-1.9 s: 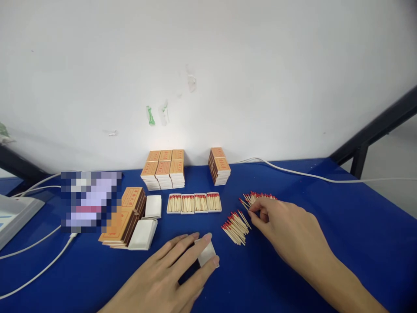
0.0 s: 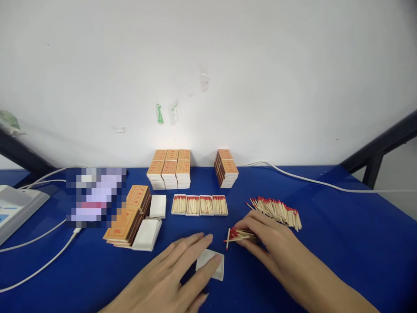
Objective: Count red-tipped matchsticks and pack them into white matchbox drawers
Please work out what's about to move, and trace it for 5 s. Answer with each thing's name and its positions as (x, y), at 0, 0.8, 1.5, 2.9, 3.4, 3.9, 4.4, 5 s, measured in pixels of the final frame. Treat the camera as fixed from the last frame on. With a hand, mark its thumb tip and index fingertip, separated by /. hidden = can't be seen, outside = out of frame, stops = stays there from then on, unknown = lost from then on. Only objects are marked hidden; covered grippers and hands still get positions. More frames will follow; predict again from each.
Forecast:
white matchbox drawer: (210, 264) (214, 273) (207, 272) (210, 262) (211, 264) (211, 267) stops
bunch of red-tipped matchsticks: (242, 235) (249, 227) (210, 269) (210, 261) (212, 265) (211, 268) stops
left hand: (195, 279)/(219, 258) (212, 295)/(212, 268) (196, 280)/(201, 253) (188, 274)/(209, 258) (190, 275)/(216, 253) (200, 285)/(211, 248) (201, 282)/(207, 242) (203, 282)/(209, 245)
right hand: (237, 232)/(231, 238) (242, 226)/(244, 232) (213, 270)/(217, 283) (212, 281)/(216, 275) (210, 277)/(212, 271) (212, 269)/(216, 275) (214, 278)/(217, 278) (214, 263)/(217, 273)

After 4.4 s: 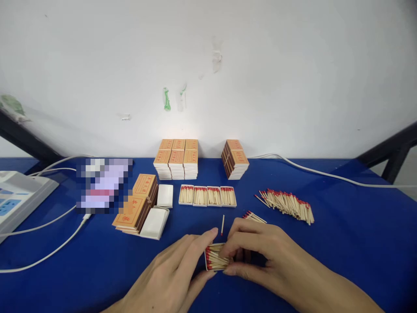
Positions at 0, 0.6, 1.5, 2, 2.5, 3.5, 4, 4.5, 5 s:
small bunch of red-tipped matchsticks: (255, 218) (255, 218) (255, 218) (255, 218) (255, 218) (255, 218) (253, 221) (251, 223) (246, 225)
a few red-tipped matchsticks: hidden hidden (241, 231) (249, 244) (224, 228) (216, 253) hidden hidden hidden
left hand: (211, 270)/(217, 232) (213, 270)/(218, 235) (208, 263)/(214, 237) (210, 266)/(218, 239) (210, 267)/(218, 241) (212, 270)/(212, 236) (213, 269)/(214, 259) (208, 266)/(212, 266) (209, 267)/(212, 265)
right hand: (223, 267)/(226, 266) (223, 252)/(226, 262) (247, 219)/(245, 228) (247, 239)/(247, 242) (229, 224)/(225, 228) (220, 261)/(220, 269) (231, 239)/(235, 244) (250, 219)/(254, 222) (243, 219)/(246, 226)

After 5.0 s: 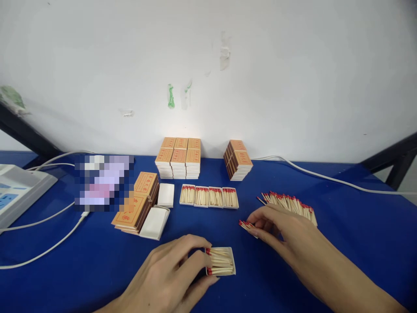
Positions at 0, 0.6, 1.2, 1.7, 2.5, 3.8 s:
small bunch of red-tipped matchsticks: (248, 228) (251, 228) (220, 257) (218, 260) (219, 258) hidden
red-tipped matchstick: hidden hidden hidden hidden (244, 221) (237, 234)
left hand: (210, 270)/(213, 268) (209, 270)/(213, 267) (211, 270)/(209, 231) (213, 273)/(211, 232) (213, 274)/(210, 232) (215, 269)/(216, 249)
right hand: (245, 221)/(248, 229) (254, 221)/(255, 229) (221, 253)/(218, 263) (224, 252)/(219, 263) (225, 255)/(223, 265) (245, 227)/(244, 241)

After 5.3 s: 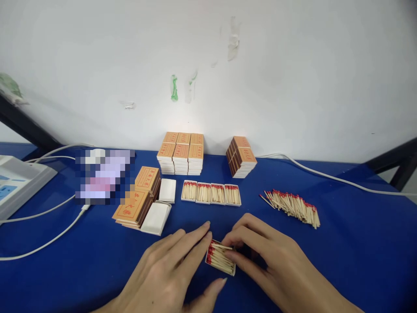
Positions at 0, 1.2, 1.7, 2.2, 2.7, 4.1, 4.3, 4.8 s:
white matchbox drawer: (221, 258) (224, 260) (225, 269) (224, 273) (226, 277) (225, 266) (226, 263) (228, 248)
bunch of red-tipped matchsticks: (221, 258) (224, 260) (225, 269) (224, 273) (226, 277) (225, 266) (226, 263) (228, 248)
left hand: (215, 271)/(214, 238) (213, 266)/(223, 241) (210, 260)/(221, 252) (210, 259)/(219, 263) (212, 268)/(220, 268) (193, 273)/(223, 236) (193, 267)/(216, 230) (196, 261)/(220, 227)
right hand: (228, 247)/(225, 254) (232, 247)/(233, 258) (230, 254)/(228, 262) (227, 260)/(224, 266) (230, 259)/(228, 271) (222, 298)/(219, 253) (227, 278)/(221, 251) (235, 261)/(223, 234)

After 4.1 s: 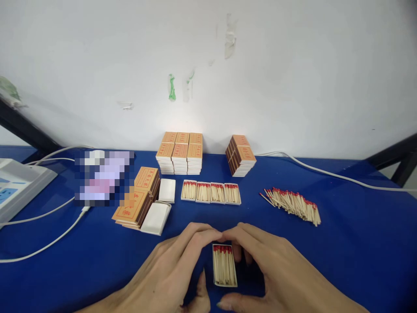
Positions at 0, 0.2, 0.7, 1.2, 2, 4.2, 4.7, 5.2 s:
white matchbox drawer: (225, 265) (227, 263) (227, 247) (225, 246) (229, 243) (246, 195) stops
white matchbox drawer: (156, 217) (156, 217) (156, 217) (156, 217) (156, 217) (156, 217) (181, 229) (215, 236)
bunch of red-tipped matchsticks: (225, 265) (227, 263) (227, 247) (225, 246) (229, 242) (246, 195) stops
left hand: (193, 273)/(223, 236) (194, 267)/(216, 229) (196, 261)/(219, 227) (199, 265)/(226, 245) (215, 281)/(233, 251) unknown
right hand: (223, 297)/(219, 252) (228, 277)/(222, 250) (235, 260)/(223, 233) (232, 261)/(221, 237) (237, 251)/(226, 232) (159, 245)/(161, 230) (192, 246)/(193, 253) (228, 252)/(229, 261)

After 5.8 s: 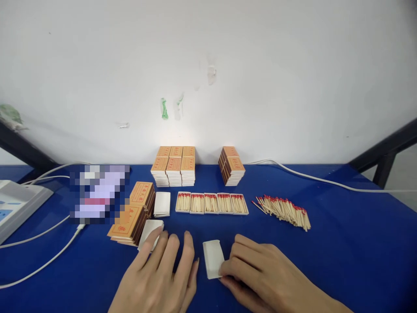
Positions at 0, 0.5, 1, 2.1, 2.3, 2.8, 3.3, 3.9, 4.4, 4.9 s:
white matchbox drawer: (214, 259) (208, 266) stops
large pile of red-tipped matchsticks: (284, 211) (284, 211) (284, 211) (271, 208) (267, 208) (259, 202) (261, 209) (265, 219) (268, 221) (279, 227)
left hand: (188, 262)/(189, 237) (208, 278)/(215, 247) (203, 276)/(215, 253) stops
right hand: (225, 270)/(222, 280) (225, 275)/(222, 290) (289, 217)/(310, 197) (253, 200)/(277, 185) (252, 200)/(273, 184) (248, 192)/(267, 185) (255, 196)/(266, 183) (263, 220)/(260, 202) (262, 214)/(266, 191) (283, 246)/(276, 231)

